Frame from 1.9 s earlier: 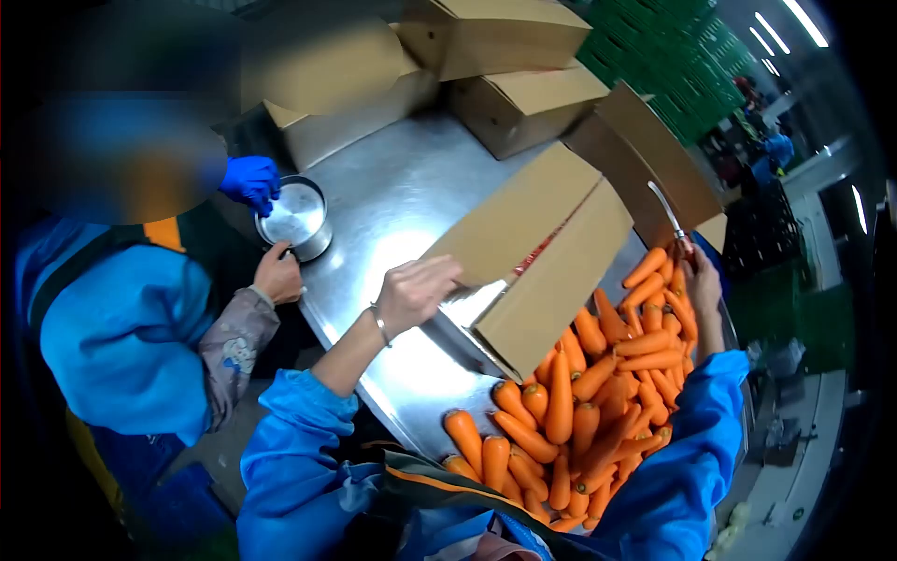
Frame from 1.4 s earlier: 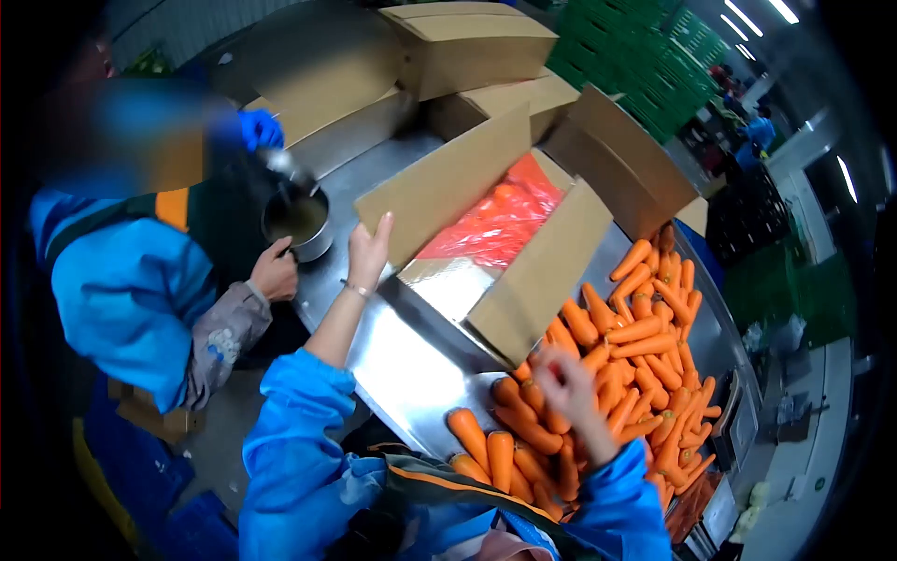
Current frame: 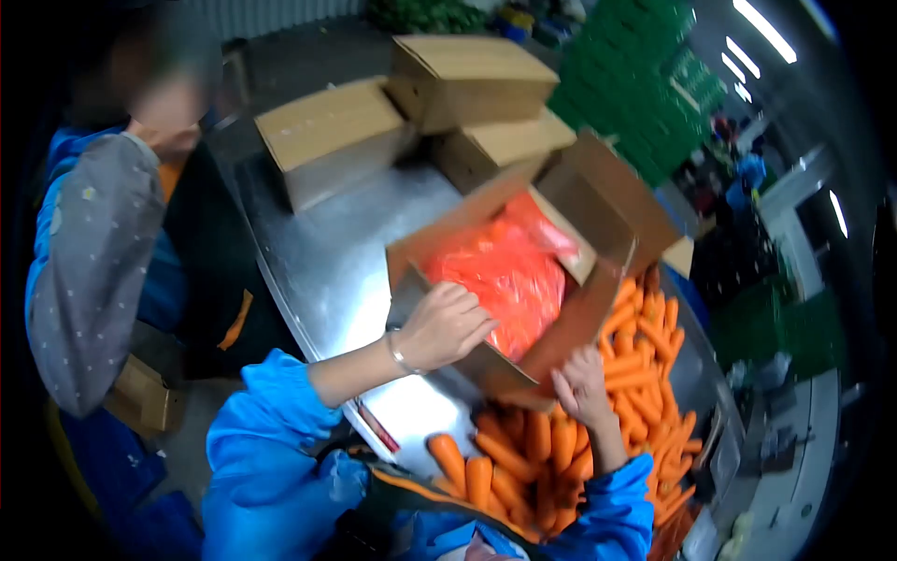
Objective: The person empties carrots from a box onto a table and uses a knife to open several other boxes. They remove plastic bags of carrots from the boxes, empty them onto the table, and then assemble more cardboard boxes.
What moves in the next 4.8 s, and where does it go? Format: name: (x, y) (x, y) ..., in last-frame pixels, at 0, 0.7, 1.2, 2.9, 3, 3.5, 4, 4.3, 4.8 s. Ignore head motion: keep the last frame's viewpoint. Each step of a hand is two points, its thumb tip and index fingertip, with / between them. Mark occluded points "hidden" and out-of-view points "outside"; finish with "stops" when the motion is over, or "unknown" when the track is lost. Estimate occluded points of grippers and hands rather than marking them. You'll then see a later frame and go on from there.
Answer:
brown cardboard box: (505, 288) (499, 302) (490, 297) (590, 362) (598, 366) (692, 350) (778, 414) (787, 407) (480, 514)
red plastic bag of carrots: (502, 278) (488, 294) (486, 294) hidden hidden hidden (632, 377) stops
left hand: (490, 334)/(481, 323) (362, 278)/(350, 259) (410, 291)/(409, 281) (499, 229)/(501, 238) (510, 247)/(514, 258) (654, 232)/(624, 246) (793, 240)/(783, 236) (738, 215)/(717, 203) (271, 485)/(282, 467)
right hand: (554, 372)/(564, 377) (560, 389)/(554, 376) (543, 400)/(533, 401) (634, 431)/(617, 408) (640, 429)/(624, 405) (685, 463)/(693, 439) (783, 507)/(804, 484) (794, 492)/(804, 478) (585, 544)/(528, 539)

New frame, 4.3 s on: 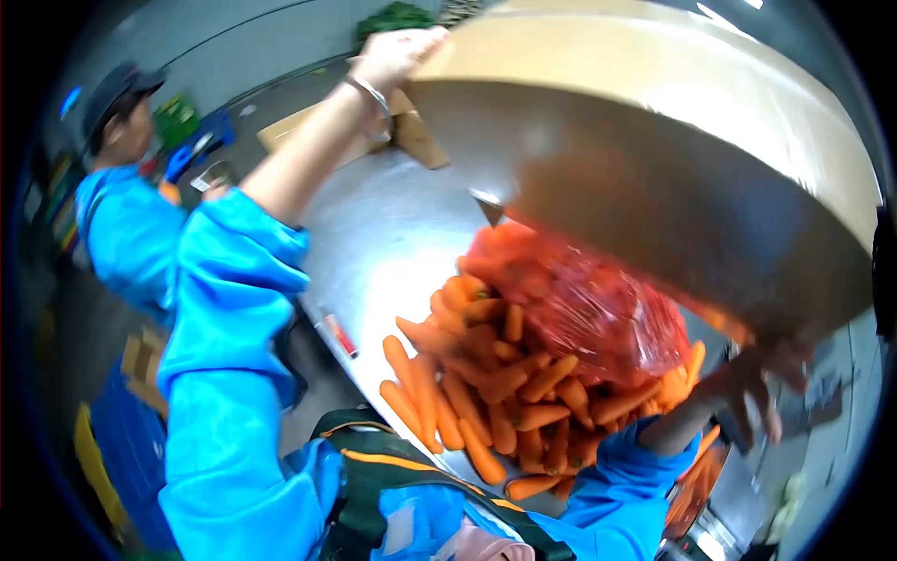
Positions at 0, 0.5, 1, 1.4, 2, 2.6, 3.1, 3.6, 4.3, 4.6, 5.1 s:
brown cardboard box: (652, 161) (325, 327) (280, 410) (302, 479) (268, 497) (219, 543) outside outside (142, 473) (132, 420) (103, 348)
red-handled curved knife: (331, 325) (331, 325) (331, 325) (331, 325) (331, 325) (331, 325) (347, 297) (360, 302) (175, 437) (186, 398) (111, 330)
left hand: (444, 35)/(449, 42) (225, 364)/(237, 353) (259, 464)/(272, 456) (193, 484)/(182, 472) (208, 508)/(202, 507) outside outside outside (160, 521)/(163, 524) (136, 469)/(144, 480) (114, 379)/(119, 385)
right hand: (808, 339)/(803, 294) (445, 388)/(398, 389) (289, 479)/(291, 504) (322, 531)/(331, 544) outside (348, 325)/(347, 302) (353, 311)/(366, 306) (356, 319)/(364, 337) (174, 467)/(183, 458) (180, 422)/(185, 415) (105, 358)/(110, 352)

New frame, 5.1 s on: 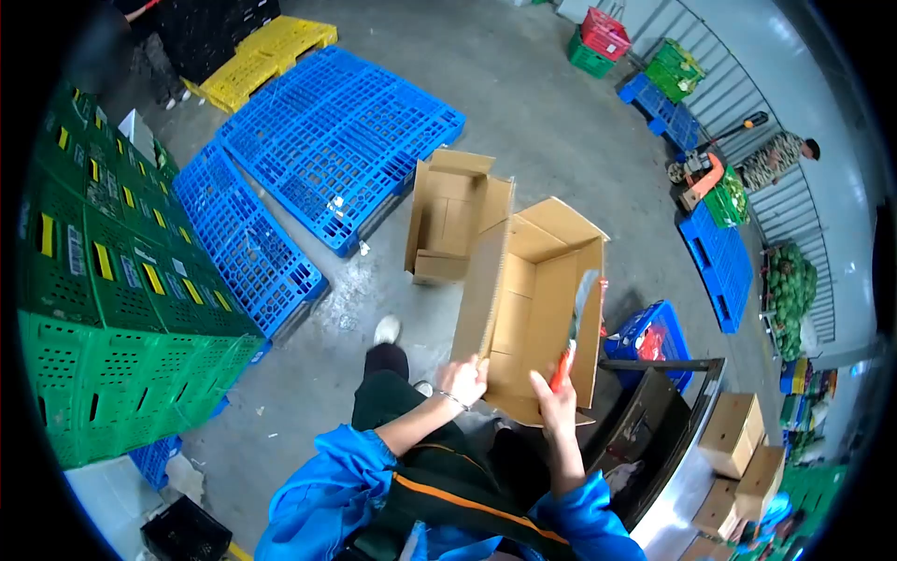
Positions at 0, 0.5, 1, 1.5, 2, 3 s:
brown cardboard box: (533, 311) (496, 224) (497, 186) (448, 187) (459, 189) (459, 218)
red-handled curved knife: (573, 337) (587, 226) (579, 153) (478, 194) (503, 207) (533, 247)
open empty cardboard box: (453, 217) (453, 217) (441, 197) (415, 201) (421, 160) (421, 160)
left hand: (485, 364)/(475, 366) (511, 249)/(513, 243) (430, 243)/(431, 231) (416, 255)/(420, 248) (436, 200)/(419, 191) (404, 223)/(385, 227)
right hand: (532, 374)/(543, 371) (542, 242)/(554, 237) (536, 190)/(549, 183) (454, 208)/(460, 205) (482, 206)/(494, 203) (512, 250)/(517, 255)

